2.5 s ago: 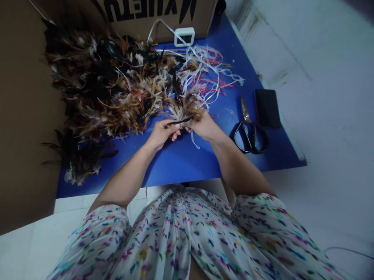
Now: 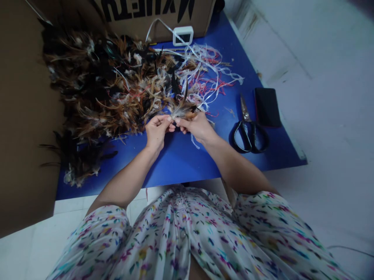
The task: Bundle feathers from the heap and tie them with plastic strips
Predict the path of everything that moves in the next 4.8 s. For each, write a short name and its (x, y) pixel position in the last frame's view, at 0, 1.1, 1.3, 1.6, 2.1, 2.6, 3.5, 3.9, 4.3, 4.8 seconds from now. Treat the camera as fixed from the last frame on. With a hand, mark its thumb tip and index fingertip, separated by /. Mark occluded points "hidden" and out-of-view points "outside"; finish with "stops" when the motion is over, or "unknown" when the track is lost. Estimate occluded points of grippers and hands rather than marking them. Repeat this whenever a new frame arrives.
brown and black feather bundle: (182, 110) (175, 109) (175, 109) (176, 108) (181, 108) (181, 106) (180, 105) (180, 106) (179, 112) (182, 120)
left hand: (173, 115)/(169, 117) (166, 114)/(163, 116) (167, 114)/(163, 116) (167, 115)/(165, 117) (174, 116)/(169, 118) (176, 117)/(171, 119) (170, 116)/(167, 117) (174, 117)/(170, 119) (179, 121)/(175, 123) (183, 125)/(179, 126)
right hand: (171, 119)/(180, 123) (169, 122)/(175, 125) (170, 121)/(176, 124) (167, 121)/(176, 123) (172, 115)/(181, 118) (170, 116)/(181, 119) (173, 117)/(180, 120) (178, 115)/(182, 118) stops

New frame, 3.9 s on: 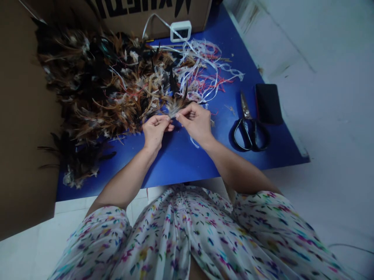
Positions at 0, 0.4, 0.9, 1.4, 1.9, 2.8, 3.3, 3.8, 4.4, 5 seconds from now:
brown and black feather bundle: (178, 105) (177, 111) (180, 119) (197, 126) (182, 105) (182, 108) (180, 108) (176, 111) (175, 110) (175, 113)
left hand: (172, 116)/(168, 118) (177, 120)/(173, 122) (182, 124)/(178, 125) (182, 128)/(179, 127) (175, 117)/(169, 118) (181, 126)/(177, 125) (181, 123)/(176, 124) (176, 118)/(169, 119) (180, 122)/(169, 121) (178, 123)/(169, 122)
right hand: (176, 114)/(180, 117) (177, 115)/(180, 119) (176, 114)/(178, 116) (184, 116)/(186, 116) (171, 116)/(180, 112) (178, 120)/(185, 121) (174, 121)/(180, 118) (172, 121)/(179, 107) (174, 120)/(182, 108) (171, 121)/(182, 112)

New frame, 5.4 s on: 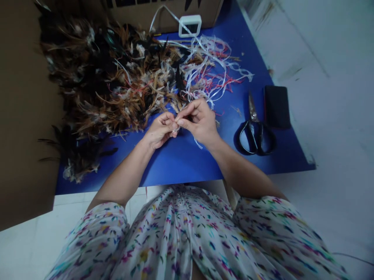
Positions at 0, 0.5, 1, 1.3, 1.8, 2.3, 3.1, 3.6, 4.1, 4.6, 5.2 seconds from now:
brown and black feather bundle: (179, 123) (182, 131) (184, 131) (185, 129) (186, 130) (182, 125) (178, 125) (178, 122) (184, 122) (185, 122) (189, 131)
left hand: (181, 125)/(172, 122) (180, 130)/(176, 120) (180, 127)/(173, 120) (181, 123)/(174, 118) (182, 121)/(174, 121) (184, 120)/(176, 122) (181, 120)/(174, 121) (179, 121)/(171, 118) (180, 122)/(169, 119) (174, 120)/(167, 118) (177, 119)/(170, 119)
right hand: (176, 123)/(188, 113) (175, 130)/(177, 119) (176, 126)/(180, 125) (177, 120)/(181, 123) (177, 118)/(180, 123) (177, 115)/(181, 121) (176, 119)/(177, 123) (181, 115)/(177, 118) (182, 121)/(176, 122) (180, 120)/(176, 120) (174, 118)/(179, 121)

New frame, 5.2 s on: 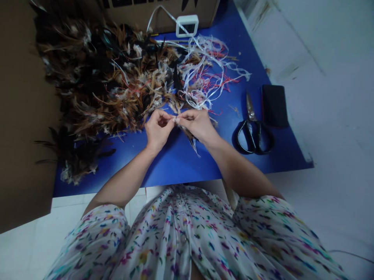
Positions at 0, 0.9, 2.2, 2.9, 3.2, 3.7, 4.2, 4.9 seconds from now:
brown and black feather bundle: (187, 131) (188, 129) (175, 123) (187, 116) (182, 107) (158, 94) (110, 114) (46, 158)
left hand: (175, 119)/(168, 119) (177, 117)/(168, 118) (171, 115)/(164, 116) (178, 119)/(177, 115) (174, 113)/(172, 119) (160, 106)/(163, 111) (124, 133)/(125, 136) (56, 176)/(59, 173)
right hand: (172, 119)/(177, 121) (177, 118)/(179, 120) (179, 122)/(176, 123) (184, 119)/(180, 118) (183, 111)/(184, 106) (188, 107)/(190, 105) (184, 115)/(186, 113) (179, 122)/(180, 121)

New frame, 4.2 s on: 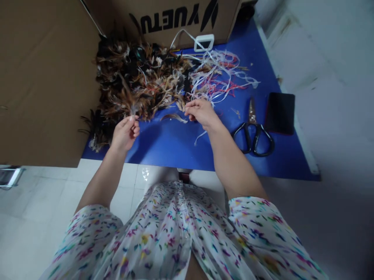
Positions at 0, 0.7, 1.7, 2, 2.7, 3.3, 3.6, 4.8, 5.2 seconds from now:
brown and black feather bundle: (129, 101) (85, 127) stops
left hand: (136, 115)/(136, 118) (88, 141)/(90, 140) (139, 125)/(142, 122) (173, 111)/(174, 111) (177, 108)/(177, 109) (183, 110)/(179, 115) (183, 112)/(179, 116) (173, 103)/(169, 105) (176, 105)/(176, 106)
right hand: (185, 110)/(186, 108) (182, 117)/(182, 115) (195, 104)/(194, 104) (202, 102)/(199, 101) (200, 105)/(197, 104) (181, 108)/(187, 111) (181, 111)/(186, 112) (186, 98)/(188, 105) (183, 102)/(187, 101)

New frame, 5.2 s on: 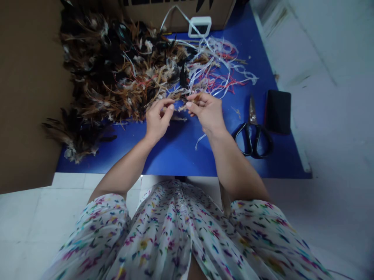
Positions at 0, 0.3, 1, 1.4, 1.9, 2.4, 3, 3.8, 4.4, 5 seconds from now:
brown feather with pale downy base: (178, 118) (178, 118) (178, 118) (172, 119) (172, 121) (185, 87) (195, 89) (195, 100) stops
small tan feather tuft: (182, 107) (182, 109) (181, 106) (169, 98) (167, 99) (168, 99) (180, 103) (182, 101) (188, 101) (188, 103)
left hand: (174, 105)/(174, 105) (180, 111)/(179, 115) (181, 108)/(177, 116) (169, 98)/(164, 107) (167, 98)/(162, 106) (167, 101)/(164, 107) (180, 105)/(174, 113) (179, 106)/(175, 111) (180, 109)/(178, 113) (186, 114)/(181, 120)
right hand: (183, 101)/(187, 99) (180, 104)/(185, 100) (178, 103)/(183, 110) (179, 120)/(178, 119) (180, 125)/(181, 127) (193, 102)/(197, 98) (182, 100)/(190, 102) (179, 103)/(183, 105) (177, 102)/(182, 107) (175, 109)/(183, 112)

